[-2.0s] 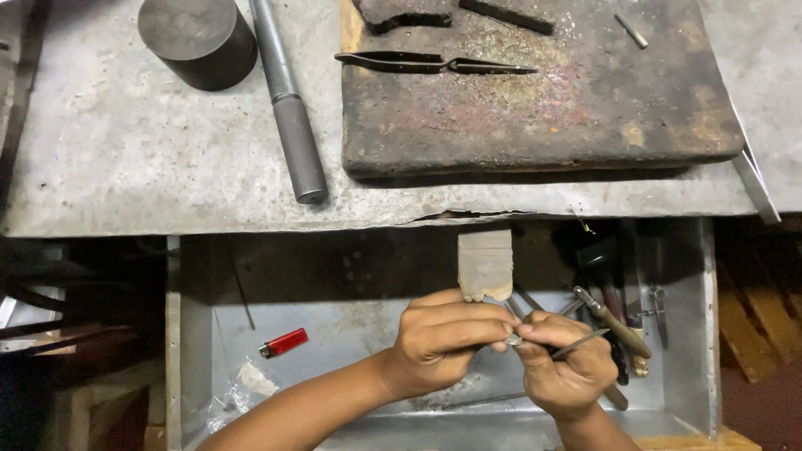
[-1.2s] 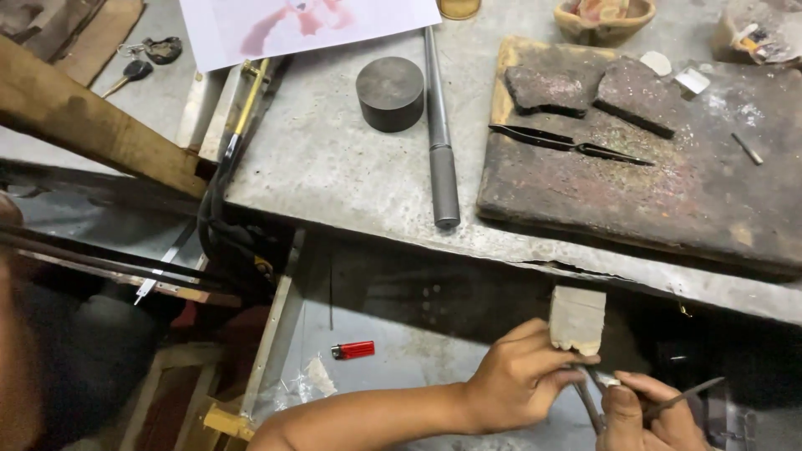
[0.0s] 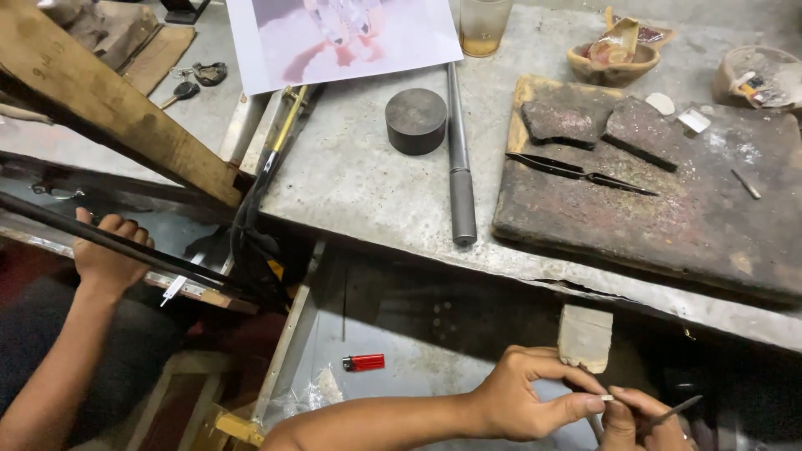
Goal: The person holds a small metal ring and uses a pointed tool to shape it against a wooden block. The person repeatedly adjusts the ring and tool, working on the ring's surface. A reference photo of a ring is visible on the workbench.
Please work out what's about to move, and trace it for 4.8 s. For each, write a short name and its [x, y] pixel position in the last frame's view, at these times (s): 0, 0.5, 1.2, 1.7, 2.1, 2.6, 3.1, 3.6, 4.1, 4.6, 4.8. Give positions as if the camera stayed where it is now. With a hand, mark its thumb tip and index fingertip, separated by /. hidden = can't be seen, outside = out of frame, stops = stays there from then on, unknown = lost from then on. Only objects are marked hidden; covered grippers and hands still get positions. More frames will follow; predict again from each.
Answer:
small silver ring: [606, 397] [603, 401] [610, 407] [610, 402] [608, 384] [604, 387] [605, 382] [604, 383] [606, 378] stops
thin pointed needle file: [672, 412] [667, 414] [676, 425] [677, 423] [671, 394] [609, 404] [602, 404] [609, 423] [606, 421] [606, 413] [599, 382]
left hand: [603, 403]/[602, 393] [601, 403]/[601, 392] [607, 412]/[611, 398] [608, 412]/[606, 402] [602, 398]/[600, 386] [593, 385]/[604, 373] [595, 381]/[607, 373] [595, 378]/[610, 371] [600, 374]/[610, 370] [597, 374]/[607, 364] [596, 376]/[606, 364]
right hand: [616, 392]/[616, 391] [613, 400]/[610, 396] [621, 403]/[620, 399] [619, 396]/[618, 392] [652, 417]/[639, 385] [602, 430]/[621, 424] [609, 432]/[616, 425] outside/[622, 446] outside/[619, 448] [615, 446]/[617, 439] [608, 423]/[613, 413]

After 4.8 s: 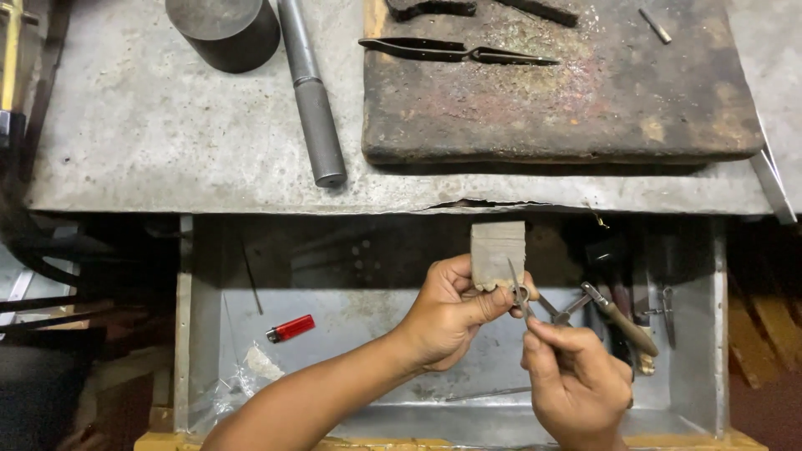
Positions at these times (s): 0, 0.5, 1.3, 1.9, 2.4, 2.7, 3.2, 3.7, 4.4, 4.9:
small silver ring: [520, 294] [520, 295] [524, 295] [521, 293] [520, 294] [522, 295] [523, 293] [529, 316] [535, 310] [519, 295]
thin pointed needle file: [520, 296] [520, 294] [532, 332] [533, 329] [551, 302] [531, 325] [618, 295] [597, 320] [585, 322] [546, 309]
left hand: [512, 297]/[523, 278] [513, 297]/[522, 281] [516, 296]/[525, 282] [515, 295]/[523, 280] [514, 296]/[520, 277] [516, 294]/[524, 280] [523, 303]/[527, 283] [523, 315]/[525, 313] [532, 334]/[530, 311] [518, 311]/[518, 288]
right hand: [532, 335]/[537, 323] [534, 338]/[540, 324] [542, 360]/[546, 350] [541, 356]/[546, 345] [563, 342]/[570, 328] [541, 358]/[546, 344] [550, 306]/[560, 290] [534, 318]/[546, 312] [525, 325]/[538, 319] [544, 343]/[558, 318]

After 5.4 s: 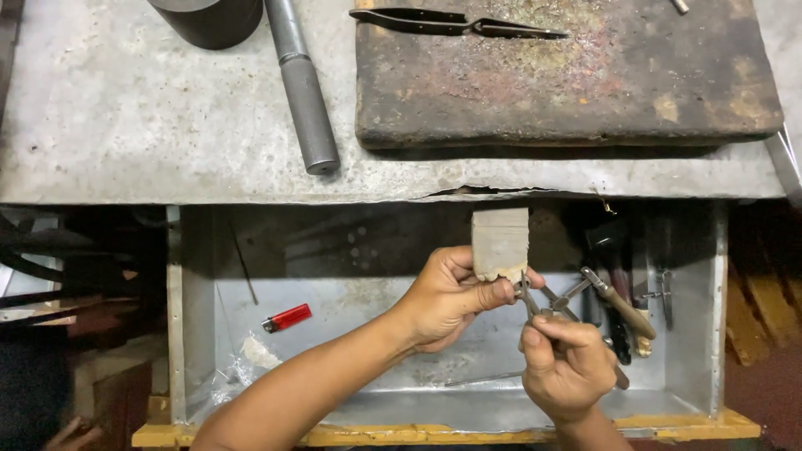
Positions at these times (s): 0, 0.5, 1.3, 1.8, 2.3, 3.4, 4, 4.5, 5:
small silver ring: [520, 288] [519, 286] [522, 284] [521, 284] [519, 286] [523, 286] [441, 319] [409, 336] [399, 319]
thin pointed needle file: [526, 302] [526, 310] [541, 302] [525, 294] [533, 308] [532, 313] [525, 290] stops
left hand: [514, 290]/[527, 274] [514, 288]/[525, 274] [513, 283]/[521, 269] [516, 284]/[523, 270] [515, 289]/[521, 261] [522, 291]/[518, 272] [442, 328]/[433, 328] [423, 347]/[411, 349] [414, 333]/[399, 334]
right hand: [533, 328]/[542, 321] [535, 345]/[540, 336] [555, 343]/[562, 333] [541, 336]/[541, 330] [546, 346]/[549, 338] [541, 343]/[544, 336] [532, 313]/[524, 297] [534, 315]/[526, 299] [528, 310]/[520, 299]

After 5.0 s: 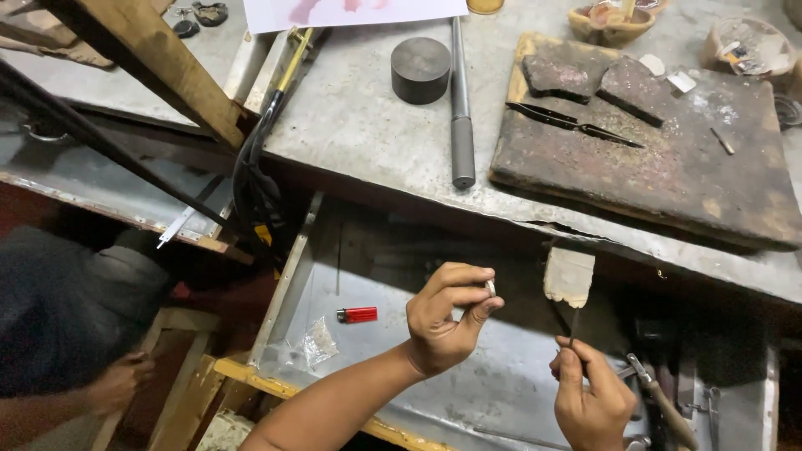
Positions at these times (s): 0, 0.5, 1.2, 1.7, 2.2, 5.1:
thin pointed needle file: [574, 330] [573, 328] [572, 329] [570, 329] [568, 330] [518, 323]
left hand: [498, 299]/[487, 298] [500, 297]/[489, 295] [500, 295]/[489, 293] [501, 294]/[490, 292] [502, 293]/[493, 292] [516, 329]/[515, 331]
right hand: [572, 351]/[566, 342] [572, 351]/[564, 341] [571, 351]/[565, 343] [569, 350]/[559, 341] [566, 348]/[555, 339] [522, 351]/[515, 345]

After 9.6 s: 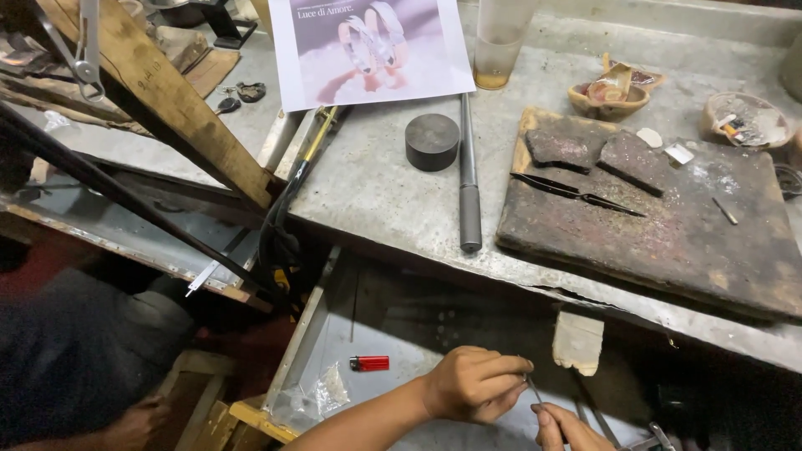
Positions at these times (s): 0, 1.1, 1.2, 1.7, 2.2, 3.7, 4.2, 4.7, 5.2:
left hand: [526, 383]/[520, 380] [525, 385]/[520, 383] [525, 384]/[520, 382] [525, 384]/[520, 382] [528, 386]/[523, 383] [374, 61]/[378, 52] [377, 57]/[371, 55] [506, 308]/[501, 310] [503, 335]/[504, 347]

